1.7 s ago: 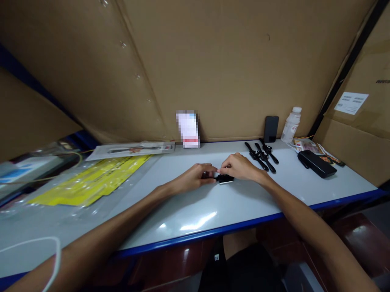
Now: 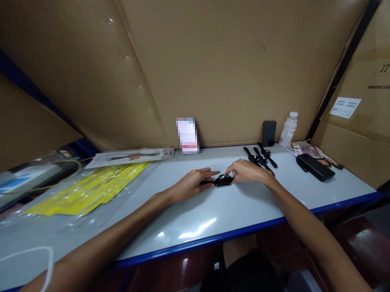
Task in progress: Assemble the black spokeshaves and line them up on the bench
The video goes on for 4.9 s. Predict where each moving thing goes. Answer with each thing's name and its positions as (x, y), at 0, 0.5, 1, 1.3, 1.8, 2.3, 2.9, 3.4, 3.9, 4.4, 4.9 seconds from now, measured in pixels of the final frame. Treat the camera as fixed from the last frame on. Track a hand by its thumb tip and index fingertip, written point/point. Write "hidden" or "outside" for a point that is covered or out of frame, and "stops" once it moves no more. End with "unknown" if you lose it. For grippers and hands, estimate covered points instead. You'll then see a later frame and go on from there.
black spokeshave: (223, 180) (223, 181) (223, 181) (222, 182) (223, 180) (223, 182) (223, 181) (221, 182) (219, 180) (216, 166) (217, 163)
left hand: (211, 183)/(222, 176) (212, 183)/(218, 180) (212, 182)/(217, 182) (212, 182)/(217, 183) (212, 182)/(217, 183) (211, 182)/(218, 182) (212, 182)/(218, 183) (211, 182)/(217, 182) (208, 182)/(212, 180) (213, 177)/(215, 162) (216, 171)/(217, 162)
right hand: (235, 181)/(225, 178) (236, 181)/(230, 179) (232, 176)/(225, 176) (227, 178)/(221, 181) (231, 175)/(222, 178) (231, 176)/(223, 181) (226, 177)/(223, 175) (221, 177)/(222, 176) (222, 169)/(227, 170) (263, 137)/(262, 148) (175, 281)/(186, 273)

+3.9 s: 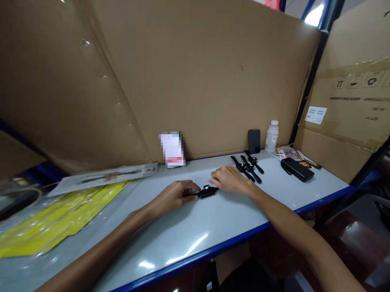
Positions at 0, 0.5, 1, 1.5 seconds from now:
black spokeshave: (207, 191) (203, 177) (205, 174) (207, 176)
left hand: (196, 195)/(200, 193) (201, 189)/(203, 173) (204, 182)/(205, 173) (205, 182)/(205, 174)
right hand: (209, 179)/(215, 180) (248, 145)/(248, 155) outside (239, 266)/(231, 247)

